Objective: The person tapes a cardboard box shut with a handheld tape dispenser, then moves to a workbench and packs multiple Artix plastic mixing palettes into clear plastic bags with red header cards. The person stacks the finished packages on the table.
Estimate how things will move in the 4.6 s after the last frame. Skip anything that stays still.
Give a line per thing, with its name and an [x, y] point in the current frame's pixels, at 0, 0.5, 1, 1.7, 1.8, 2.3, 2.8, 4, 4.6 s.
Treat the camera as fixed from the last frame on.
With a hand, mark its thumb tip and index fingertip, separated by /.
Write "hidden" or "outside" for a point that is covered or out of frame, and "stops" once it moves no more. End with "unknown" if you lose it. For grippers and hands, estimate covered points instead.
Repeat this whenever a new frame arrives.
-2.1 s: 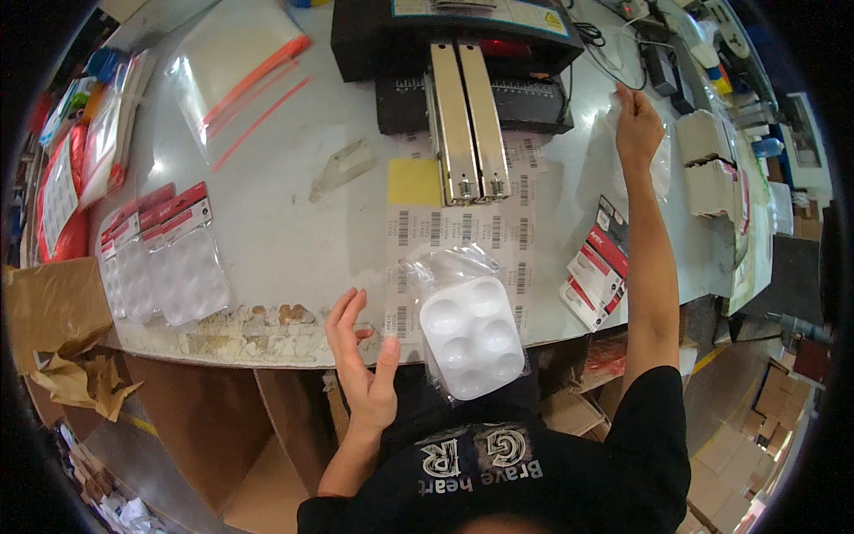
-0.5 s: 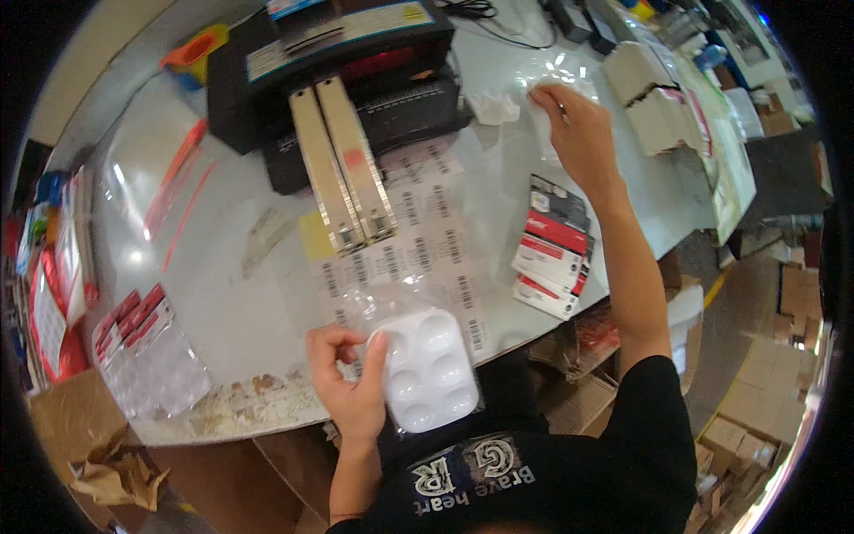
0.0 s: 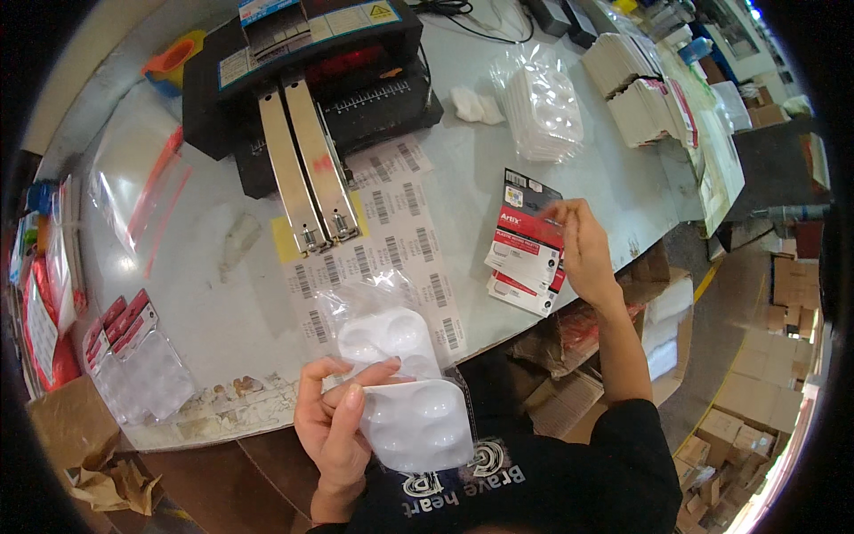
bagged white mixing palette: [415, 421] [412, 407] [383, 416] [373, 405] [378, 400] [392, 424] [365, 327] [216, 385] [216, 385]
red Artix header card: [527, 238] [530, 222] [367, 335] [348, 314] [351, 311] [350, 328] [316, 232] [170, 323] [170, 323]
bagged white mixing palette: [387, 347] [387, 347] [387, 347] [387, 347] [387, 347] [387, 347] [387, 347] [392, 401] [392, 393]
red Artix header card: hidden hidden hidden hidden hidden hidden [509, 230] [384, 314] [373, 322]
left hand: [352, 388]/[348, 369] [376, 367]/[391, 340] [363, 372]/[377, 375] [307, 358]/[328, 353] [311, 357]/[332, 352] [314, 369]/[333, 388] [298, 274]/[314, 294] [363, 357]/[372, 344] [344, 353]/[355, 353]
right hand: [557, 217]/[555, 207] [528, 244]/[541, 183] [391, 346]/[405, 320] [419, 333]/[427, 340] [428, 332]/[431, 339] [427, 334]/[436, 345] [390, 240]/[386, 249] [383, 339]/[403, 305] [386, 297]/[387, 289]

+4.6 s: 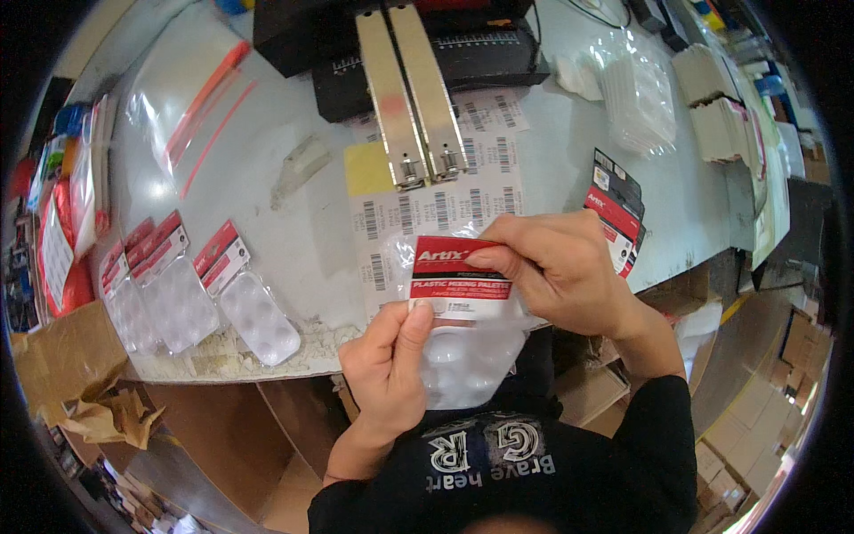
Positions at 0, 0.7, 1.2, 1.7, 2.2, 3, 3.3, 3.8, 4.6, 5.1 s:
bagged white mixing palette: [467, 360] [448, 358] [433, 272] [247, 288] [232, 295] stops
red Artix header card: [462, 279] [432, 259] [396, 162] [210, 247] [190, 250] stops
bagged white mixing palette: hidden hidden [465, 361] [465, 361] [455, 341] [471, 365] [480, 368] [443, 356] [441, 275] [285, 289]
red Artix header card: [612, 223] [612, 223] [612, 223] [604, 215] [605, 208] [472, 284] [491, 289] [423, 252] [394, 166] [233, 225]
bagged white mixing palette: hidden hidden hidden hidden hidden hidden hidden hidden [457, 355] [457, 323]
left hand: [418, 308]/[426, 309] [374, 306]/[392, 307] [365, 208]/[379, 234] [272, 280]/[256, 277] [406, 307]/[405, 295] [438, 317]/[451, 310] [442, 326]/[446, 321] [373, 305]/[394, 300] [367, 210]/[383, 234] [386, 278]/[368, 271]
right hand: [484, 253]/[484, 245] [510, 299]/[509, 299] [480, 192]/[474, 200] [597, 223]/[616, 171] [591, 218]/[608, 170] [476, 300]/[491, 262] [486, 315]/[495, 273] [505, 287]/[503, 289] [479, 188]/[470, 193] [597, 224]/[615, 174]

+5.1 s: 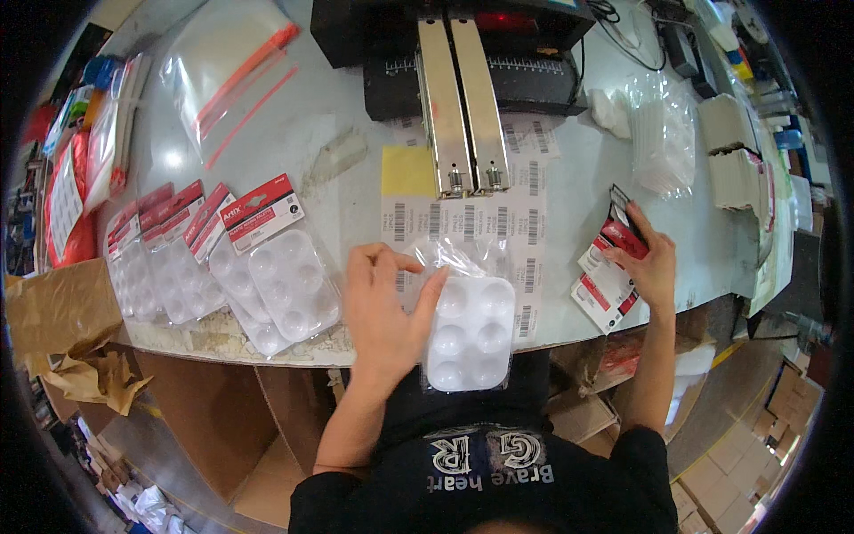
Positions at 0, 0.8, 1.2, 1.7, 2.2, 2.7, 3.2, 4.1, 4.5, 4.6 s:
bagged white mixing palette: [470, 332] [483, 368] [462, 352] [459, 340] [458, 280] [315, 288] stops
red Artix header card: [621, 238] [508, 285] [464, 251] [457, 238] [438, 173] [285, 212] stops
bagged white mixing palette: hidden hidden hidden hidden [451, 357] [463, 315] [478, 360] [449, 346] [453, 317] [452, 289]
red Artix header card: hidden hidden [620, 253] [620, 253] [620, 253] [622, 240] [514, 273] [457, 246] [446, 210] [440, 184]
left hand: [405, 280]/[389, 271] [451, 311]/[453, 311] [399, 288]/[415, 290] [396, 261]/[407, 281] [386, 212]/[393, 228] [433, 257]/[413, 251] [460, 317]/[466, 313] [393, 286]/[408, 285] [394, 234]/[408, 250] [394, 213]/[405, 232]
right hand: [608, 255]/[631, 210] [500, 317]/[518, 269] [519, 297]/[511, 304] [513, 269]/[500, 283] [516, 211]/[506, 208] [609, 249]/[628, 211] [507, 291]/[522, 259] [520, 290]/[516, 293] [502, 234]/[500, 243] [502, 213]/[497, 221]

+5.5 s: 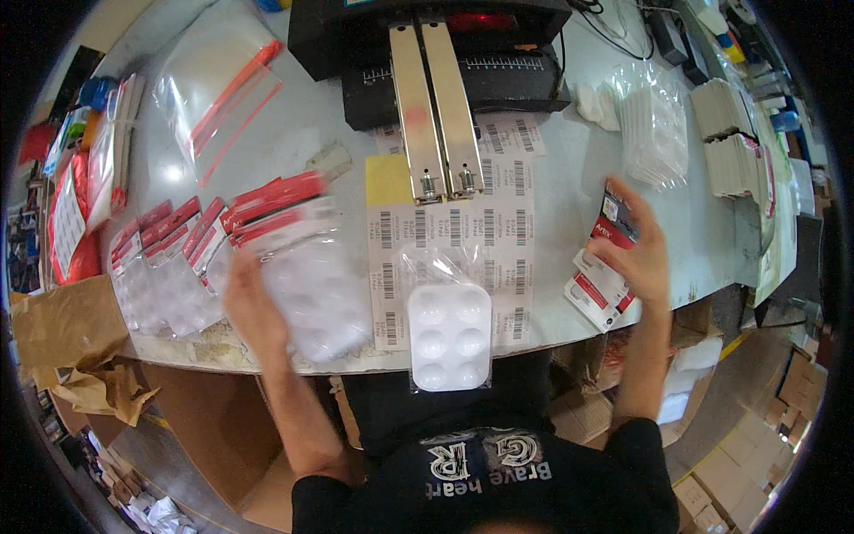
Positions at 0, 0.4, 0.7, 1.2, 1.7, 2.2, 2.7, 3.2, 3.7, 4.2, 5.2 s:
bagged white mixing palette: [316, 299] [254, 273] [254, 273] [254, 273] [254, 273] [254, 273] [254, 273] [254, 273] hidden hidden hidden
red Artix header card: [280, 214] [228, 199] stops
bagged white mixing palette: [450, 336] [449, 336] [456, 340] [472, 352] [471, 355] [475, 361] [446, 350] [445, 305] [312, 307] [240, 287] [240, 287]
red Artix header card: [611, 244] [620, 236] [510, 277] [482, 281] [501, 276] [493, 275] [442, 252] [421, 201] [285, 216] [201, 304] [201, 304]
bagged white mixing palette: hidden hidden hidden hidden hidden hidden hidden hidden [468, 310] [469, 314] [469, 370]
red Artix header card: hidden hidden hidden hidden hidden hidden [602, 244] [602, 244] [605, 241] [606, 242] [493, 304]
left hand: [268, 239]/[271, 237] [422, 290]/[404, 281] [431, 305]/[419, 287] [449, 315]/[455, 306] [452, 309]/[454, 300] [434, 307]/[440, 302] [387, 290]/[402, 287] [384, 235]/[396, 254] [269, 242]/[263, 237] [454, 264]/[436, 259] [452, 326]/[454, 324]
right hand: [578, 234]/[605, 182] [604, 246]/[624, 201] [502, 305]/[511, 237] [479, 299]/[503, 268] [485, 301]/[509, 268] [493, 285]/[511, 245] [516, 284]/[506, 283] [491, 217]/[489, 228] [594, 212]/[604, 182] [598, 245]/[629, 196] [495, 322]/[505, 283]

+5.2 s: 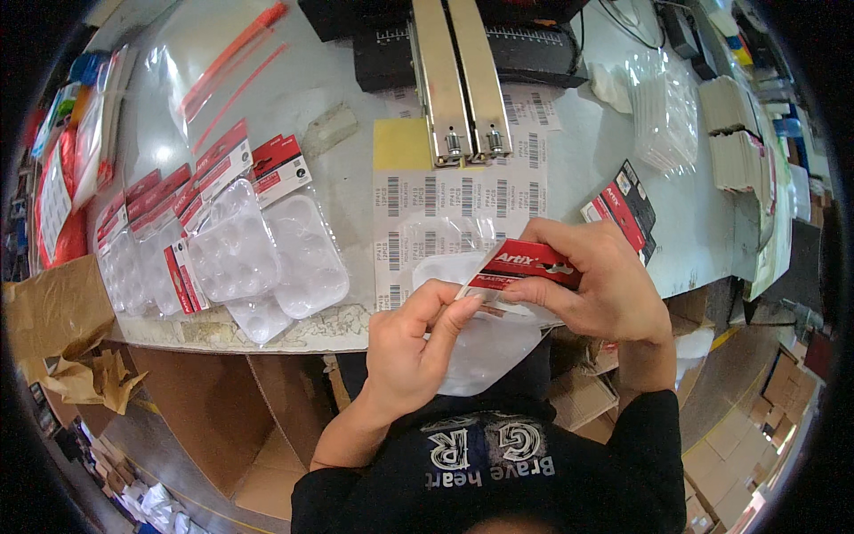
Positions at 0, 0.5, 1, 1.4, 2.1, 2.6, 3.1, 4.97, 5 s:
bagged white mixing palette: [488, 347] [454, 328] [455, 299] [466, 302] [454, 246] [218, 257] stops
red Artix header card: [522, 274] [463, 231] [451, 199] [456, 200] [431, 146] [177, 228] stops
bagged white mixing palette: [454, 337] [454, 337] [454, 337] [454, 337] [454, 337] [454, 337] [460, 312] [485, 347] [486, 347]
red Artix header card: [612, 216] [612, 216] [612, 216] [612, 216] [612, 216] [605, 223] [605, 215] [517, 267] [518, 267]
left hand: [467, 300]/[467, 298] [395, 264]/[407, 261] [399, 220]/[412, 246] [398, 225]/[415, 242] [389, 183]/[404, 199] [388, 264]/[363, 261] [424, 273]/[425, 266] [467, 301]/[468, 296] [469, 301]/[469, 297]
right hand: [512, 296]/[523, 255] [521, 276]/[514, 280] [503, 225]/[502, 233] [520, 226]/[515, 230] [502, 180]/[493, 186] [597, 219]/[638, 181] [575, 226]/[620, 181] [487, 281]/[527, 245] [488, 280]/[530, 246]

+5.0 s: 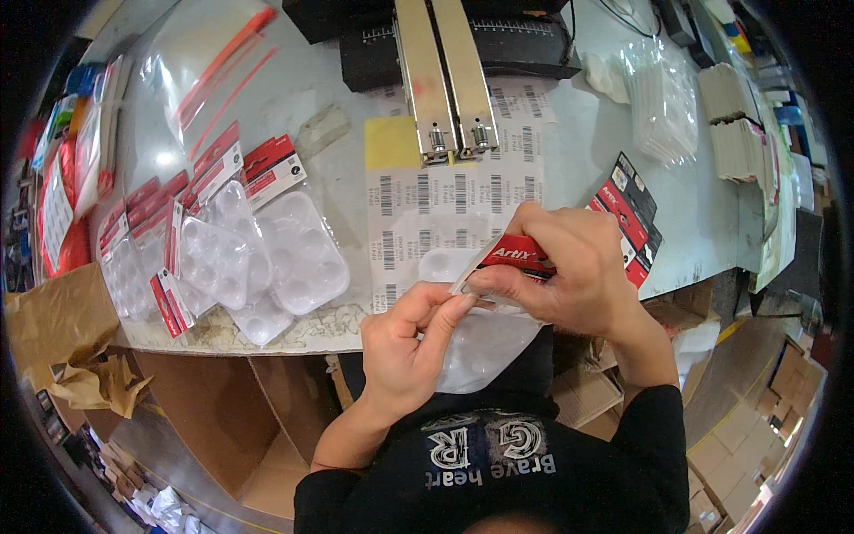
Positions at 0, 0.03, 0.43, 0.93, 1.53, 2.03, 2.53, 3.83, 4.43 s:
bagged white mixing palette: [480, 346] [481, 346] [474, 341] [450, 326] [449, 301] [461, 294] [455, 274] [334, 229] [334, 229]
red Artix header card: [507, 264] [509, 264] [504, 255] [448, 222] [436, 199] [447, 200] [435, 177] [290, 159] [290, 159]
bagged white mixing palette: [447, 266] [447, 266] [447, 266] [447, 266] [447, 266] [447, 266] [447, 266] [455, 295] [445, 311]
red Artix header card: hidden hidden hidden [615, 221] [615, 221] [615, 221] [615, 221] [609, 220] [632, 248]
left hand: [461, 299]/[463, 294] [463, 299]/[463, 295] [434, 290]/[437, 282] [390, 265]/[402, 262] [385, 233]/[400, 255] [391, 241]/[413, 242] [392, 209]/[405, 231] [420, 250]/[408, 254] [419, 260]/[416, 246]
right hand: [480, 279]/[520, 241] [480, 278]/[523, 242] [524, 222]/[547, 210] [522, 258]/[511, 257] [503, 218]/[503, 229] [524, 221]/[521, 229] [502, 193]/[499, 204] [586, 241]/[630, 172] [611, 264]/[646, 210]

